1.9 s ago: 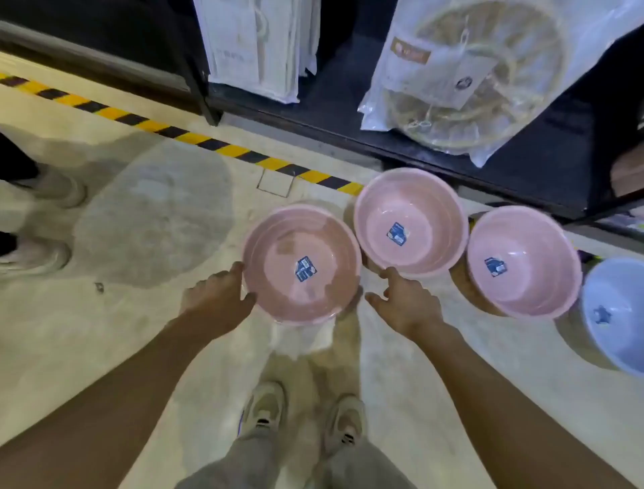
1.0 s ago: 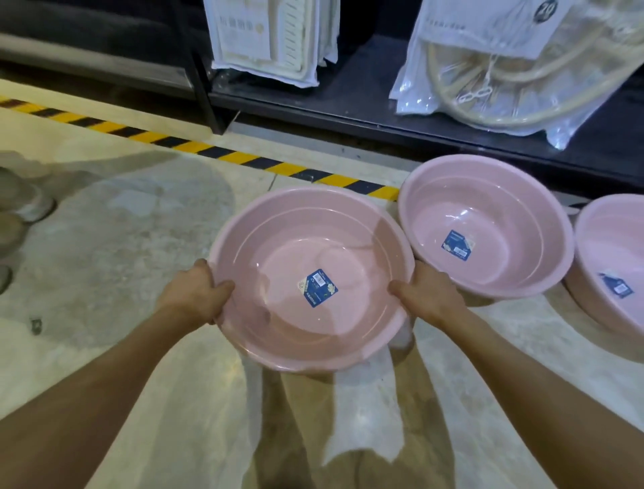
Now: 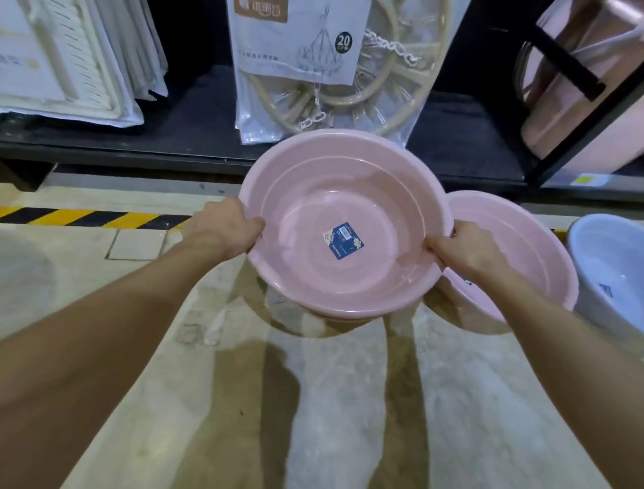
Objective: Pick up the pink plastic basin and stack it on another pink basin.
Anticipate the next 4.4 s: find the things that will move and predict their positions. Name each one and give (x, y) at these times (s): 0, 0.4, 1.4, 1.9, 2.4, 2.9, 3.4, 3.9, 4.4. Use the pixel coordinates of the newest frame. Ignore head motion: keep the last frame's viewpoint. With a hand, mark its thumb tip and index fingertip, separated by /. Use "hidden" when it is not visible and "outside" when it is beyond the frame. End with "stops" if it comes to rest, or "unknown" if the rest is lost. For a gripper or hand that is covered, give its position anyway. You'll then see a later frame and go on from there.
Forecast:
pink plastic basin: (346, 224) (342, 246) (339, 249) (338, 248) (382, 162) outside outside (553, 202) (482, 249)
left hand: (257, 224)/(240, 223) (270, 243)/(257, 238) (286, 254)/(268, 262) (277, 260)/(278, 267) (291, 150)/(289, 168) unknown
right hand: (425, 239)/(432, 245) (413, 260)/(427, 264) (394, 272)/(407, 274) (397, 283)/(400, 280) (494, 216)/(496, 216) unknown

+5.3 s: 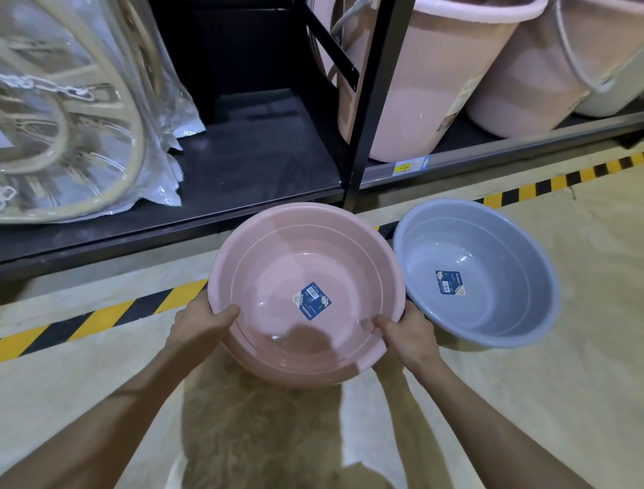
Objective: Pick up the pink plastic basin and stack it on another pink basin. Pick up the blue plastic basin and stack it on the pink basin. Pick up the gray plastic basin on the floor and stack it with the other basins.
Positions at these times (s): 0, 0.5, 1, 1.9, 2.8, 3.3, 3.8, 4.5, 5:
pink plastic basin: (307, 292) (302, 293) (293, 305) (293, 305) (293, 305) (293, 305) hidden hidden hidden
blue plastic basin: (475, 272) (475, 272) (475, 272) (458, 277) (373, 223) (308, 273) (310, 292) (312, 293) (355, 255)
left hand: (235, 307)/(228, 296) (232, 287)/(207, 269) (404, 217)/(383, 190) (406, 238)/(390, 241) (277, 215)/(252, 225) (213, 279)/(192, 296) (224, 295)/(207, 309) (240, 283)/(210, 280) (397, 164)/(371, 139)
right hand: (372, 319)/(383, 307) (399, 299)/(400, 315) (538, 287)/(539, 295) (530, 315)/(530, 328) (470, 243)/(478, 262) (397, 269)/(410, 282) (392, 294)/(401, 309) (390, 286)/(404, 291) (536, 193)/(535, 195)

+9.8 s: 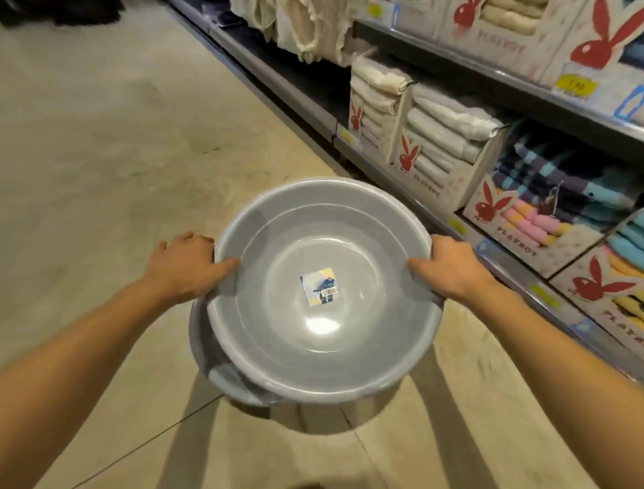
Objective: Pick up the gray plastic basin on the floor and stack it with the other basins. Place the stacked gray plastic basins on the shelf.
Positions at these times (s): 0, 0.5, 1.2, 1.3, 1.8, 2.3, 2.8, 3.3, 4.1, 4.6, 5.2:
gray plastic basin: (324, 289) (268, 316) (277, 320) (260, 306) hidden hidden hidden hidden outside outside outside
left hand: (238, 260)/(219, 273) (195, 306)/(183, 322) (198, 312)/(198, 322) (174, 299)/(172, 312) unknown
right hand: (409, 263)/(418, 258) (335, 275)/(348, 274) (338, 281)/(345, 276) (328, 264)/(336, 258) unknown

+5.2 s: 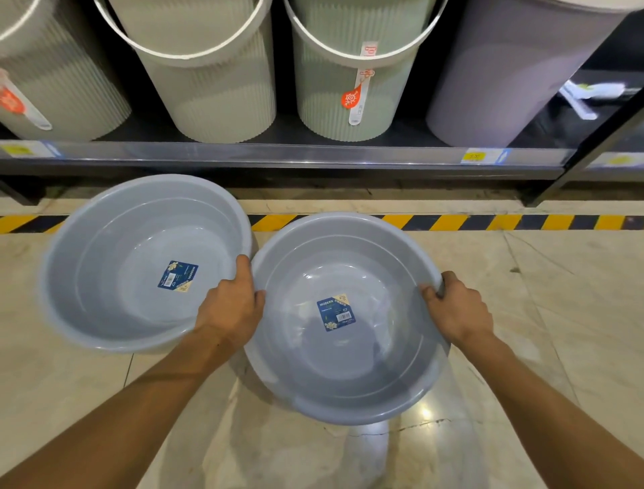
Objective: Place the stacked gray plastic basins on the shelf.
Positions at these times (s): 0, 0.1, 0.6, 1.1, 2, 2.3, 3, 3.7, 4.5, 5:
gray plastic basin: (346, 317) (346, 318) (366, 276) hidden (75, 181) (139, 248) (158, 264) outside hidden hidden
left hand: (262, 286)/(246, 270) (262, 287)/(247, 268) (242, 232)/(226, 226) unknown
right hand: (426, 284)/(438, 292) (425, 289)/(438, 291) (472, 235)/(485, 234) unknown

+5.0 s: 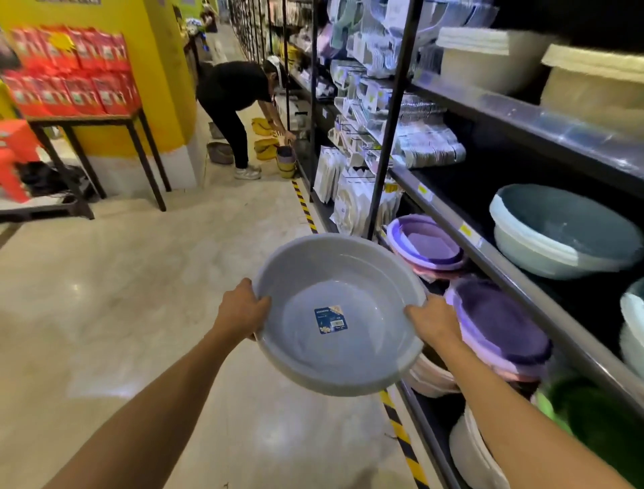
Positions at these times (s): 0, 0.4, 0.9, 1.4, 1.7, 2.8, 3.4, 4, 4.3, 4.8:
gray plastic basin: (339, 314) (325, 245) (320, 206) (324, 221) (322, 249) (323, 272) (323, 275) (319, 264) (313, 236) (307, 155)
left hand: (267, 298)/(257, 295) (272, 232)/(266, 232) (282, 197)/(278, 197) (296, 213)/(291, 212) (298, 241)/(294, 240) (302, 265)/(299, 265) (302, 267)/(301, 266) (298, 256)/(296, 256) (289, 229)/(287, 229) (279, 146)/(279, 147)
right hand: (406, 309)/(412, 304) (376, 241)/(380, 240) (356, 206)/(359, 208) (351, 224)/(356, 226) (346, 254)/(348, 255) (344, 274)/(345, 276) (343, 278)/(346, 277) (340, 266)/(341, 265) (336, 238)/(336, 237) (338, 156)/(338, 155)

